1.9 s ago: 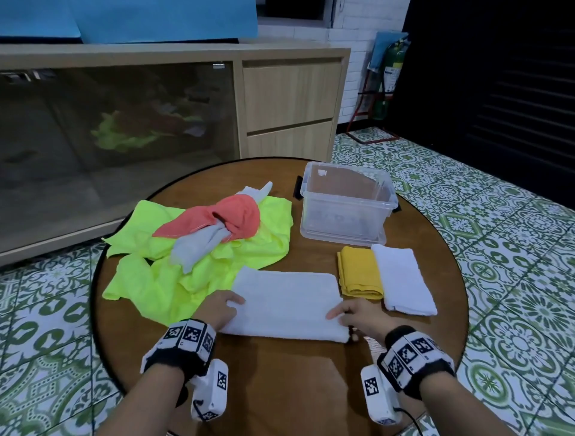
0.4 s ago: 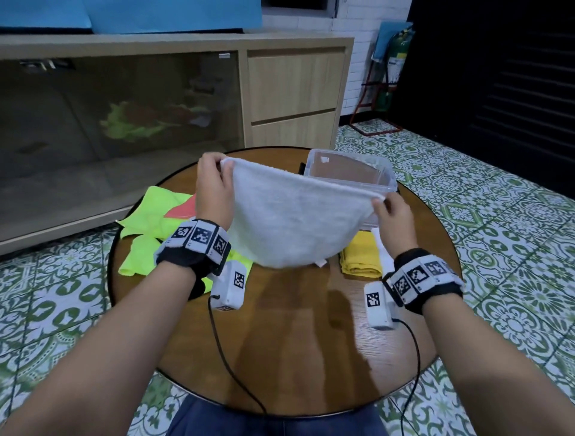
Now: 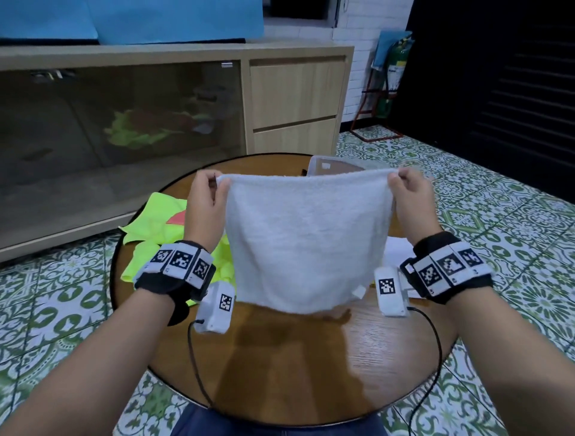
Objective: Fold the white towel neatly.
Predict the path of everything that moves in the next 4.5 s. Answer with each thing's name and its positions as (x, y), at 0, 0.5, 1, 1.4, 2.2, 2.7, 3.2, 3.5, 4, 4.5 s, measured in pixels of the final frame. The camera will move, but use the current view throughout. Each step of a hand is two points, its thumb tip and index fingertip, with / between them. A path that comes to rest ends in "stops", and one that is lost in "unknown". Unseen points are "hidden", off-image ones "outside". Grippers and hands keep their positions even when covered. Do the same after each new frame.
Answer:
white towel: (307, 239) (301, 235) (298, 301) (298, 300) (300, 302) (299, 302) (300, 304) (301, 303) (299, 298) (296, 297)
left hand: (224, 178)/(223, 180) (222, 211)/(221, 211) (232, 297)/(238, 292) (236, 306)/(244, 288) (241, 296)/(242, 268) (294, 308)/(287, 283) (247, 284)/(252, 271) (241, 269)/(243, 267) (236, 272)/(239, 258) (290, 299)/(278, 275)
right hand: (391, 174)/(387, 185) (375, 214)/(371, 226) (360, 303)/(361, 306) (362, 304)/(348, 296) (358, 296)/(352, 281) (301, 305)/(308, 282) (354, 288)/(344, 273) (363, 279)/(355, 275) (352, 274)/(355, 268) (310, 304)/(313, 279)

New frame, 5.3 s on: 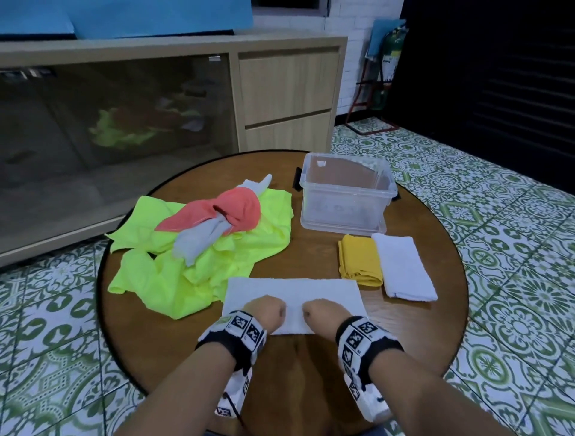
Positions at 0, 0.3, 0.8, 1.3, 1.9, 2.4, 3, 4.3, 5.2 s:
white towel: (295, 303) (295, 305) (293, 306) (295, 318) (292, 289) (297, 232) (302, 245) (299, 270) (302, 274)
left hand: (277, 310)/(278, 315) (240, 283)/(247, 285) (263, 299)/(259, 278) (246, 308)/(244, 294) (302, 254)/(300, 251) (276, 190)/(277, 181) (287, 244)/(289, 238) (265, 283)/(267, 283) (285, 277)/(276, 274)
right hand: (310, 314)/(311, 324) (350, 282)/(342, 278) (322, 296)/(332, 276) (338, 324)/(349, 304) (313, 265)/(313, 248) (322, 173)/(319, 177) (326, 245)/(329, 250) (322, 278)/(324, 283) (321, 279)/(327, 281)

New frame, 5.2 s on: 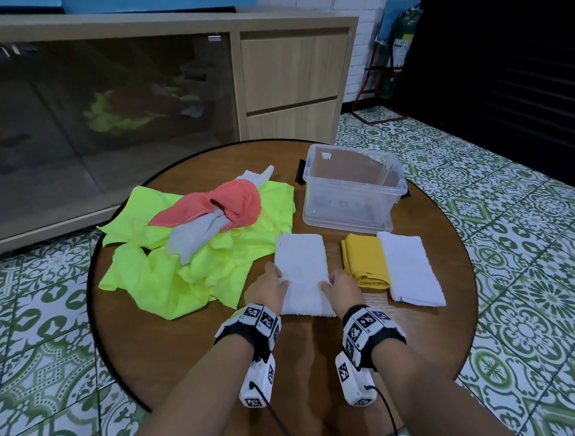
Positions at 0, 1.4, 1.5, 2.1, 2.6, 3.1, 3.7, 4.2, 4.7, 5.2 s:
white towel: (303, 274) (297, 273) (299, 271) (300, 275) (302, 276) (302, 276) (294, 291) (376, 238) (368, 249) (361, 254)
left hand: (285, 277)/(275, 274) (281, 274)/(277, 263) (280, 267)/(271, 256) (279, 263)/(274, 254) (291, 262)/(292, 242) (302, 273)/(292, 253) (291, 274)/(276, 277) (363, 245)/(358, 231) (363, 257)/(359, 239) (358, 262)/(356, 245)
right hand: (323, 280)/(329, 281) (318, 285)/(321, 280) (316, 274)/(315, 267) (317, 259)/(321, 261) (314, 266)/(312, 241) (309, 271)/(311, 251) (298, 284)/(307, 289) (392, 230)/(389, 233) (379, 247)/(385, 244) (367, 260)/(363, 236)

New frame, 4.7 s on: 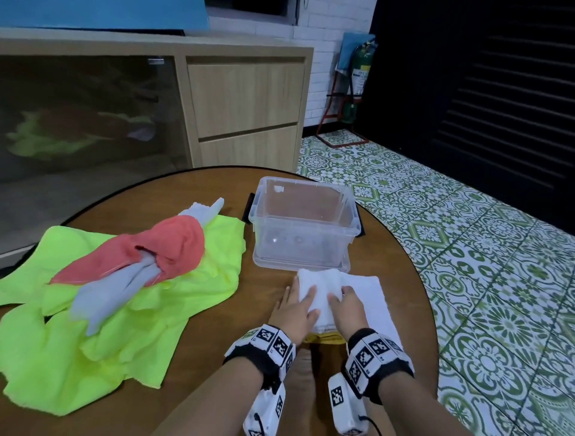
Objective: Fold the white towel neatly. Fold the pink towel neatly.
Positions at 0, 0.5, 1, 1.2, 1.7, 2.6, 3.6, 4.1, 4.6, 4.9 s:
white towel: (322, 297) (313, 303) (312, 313) stops
pink towel: (148, 248) (148, 248) (152, 246) (154, 245) (164, 251) (226, 287) (220, 315) (230, 322) (220, 315) (228, 290)
left hand: (316, 307)/(314, 283) (311, 312)/(310, 290) (131, 260)/(136, 249) (99, 259)/(105, 258) (154, 195)/(159, 186) (52, 230)/(66, 225) (205, 223)/(207, 240) (211, 245)/(213, 251) (217, 227)/(211, 247) (163, 188)/(170, 190)
right hand: (333, 294)/(342, 287) (321, 309)/(318, 280) (243, 294)/(240, 275) (193, 292)/(188, 275) (181, 215)/(181, 214) (355, 244)/(338, 242) (210, 252)/(215, 260) (219, 250)/(225, 258) (249, 254)/(229, 242) (274, 288)/(277, 285)

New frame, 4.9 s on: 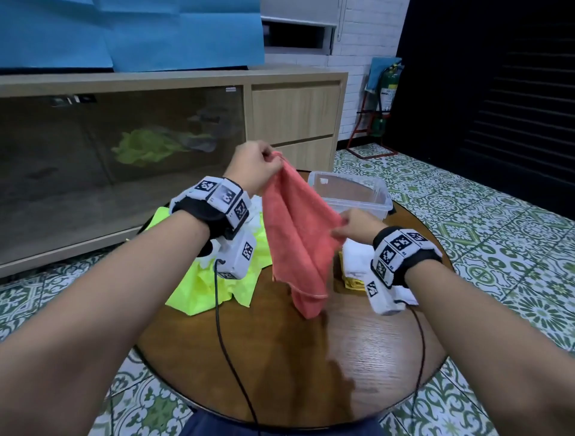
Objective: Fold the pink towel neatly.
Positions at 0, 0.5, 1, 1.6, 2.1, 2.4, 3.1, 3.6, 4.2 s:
pink towel: (300, 234) (290, 222) (294, 225) (317, 227) (307, 212) (290, 213) (275, 222) (277, 220) (287, 220)
left hand: (276, 156)/(276, 159) (236, 175)/(254, 174) (235, 171)/(249, 168) (328, 184)/(326, 178) (304, 136)/(299, 140) (233, 147)/(233, 148) (206, 167)/(208, 166) (206, 170)/(207, 169) (214, 174)/(213, 173)
right hand: (332, 232)/(333, 233) (349, 189)/(357, 192) (356, 169)/(353, 165) (327, 177)/(325, 172) (329, 206)/(329, 213) (342, 211)/(341, 216) (350, 190)/(344, 187) (355, 188)/(347, 185) (360, 184)/(358, 186)

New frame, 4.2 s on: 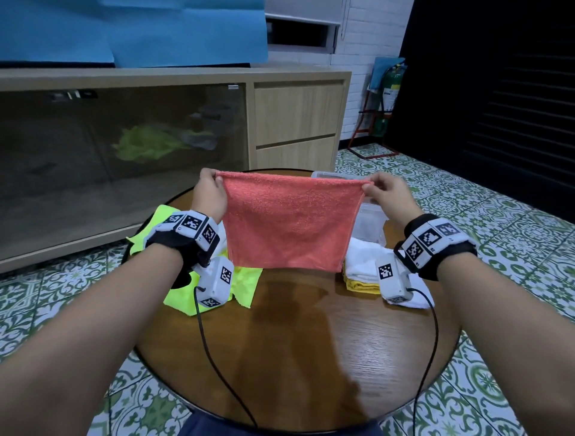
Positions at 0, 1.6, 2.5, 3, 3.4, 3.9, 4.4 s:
pink towel: (289, 221) (294, 315) (286, 312) (284, 312) (293, 314) (296, 314) (291, 310)
left hand: (216, 173)/(215, 172) (245, 293)/(239, 290) (244, 274)/(236, 281) (241, 285)/(246, 272) (290, 304)/(290, 306) (285, 299)/(284, 294) (259, 301)/(265, 285)
right hand: (365, 185)/(362, 187) (345, 285)/(344, 287) (303, 301)/(313, 282) (304, 295)/(313, 282) (292, 302)/(301, 282) (300, 300)/(304, 280) (322, 304)/(326, 283)

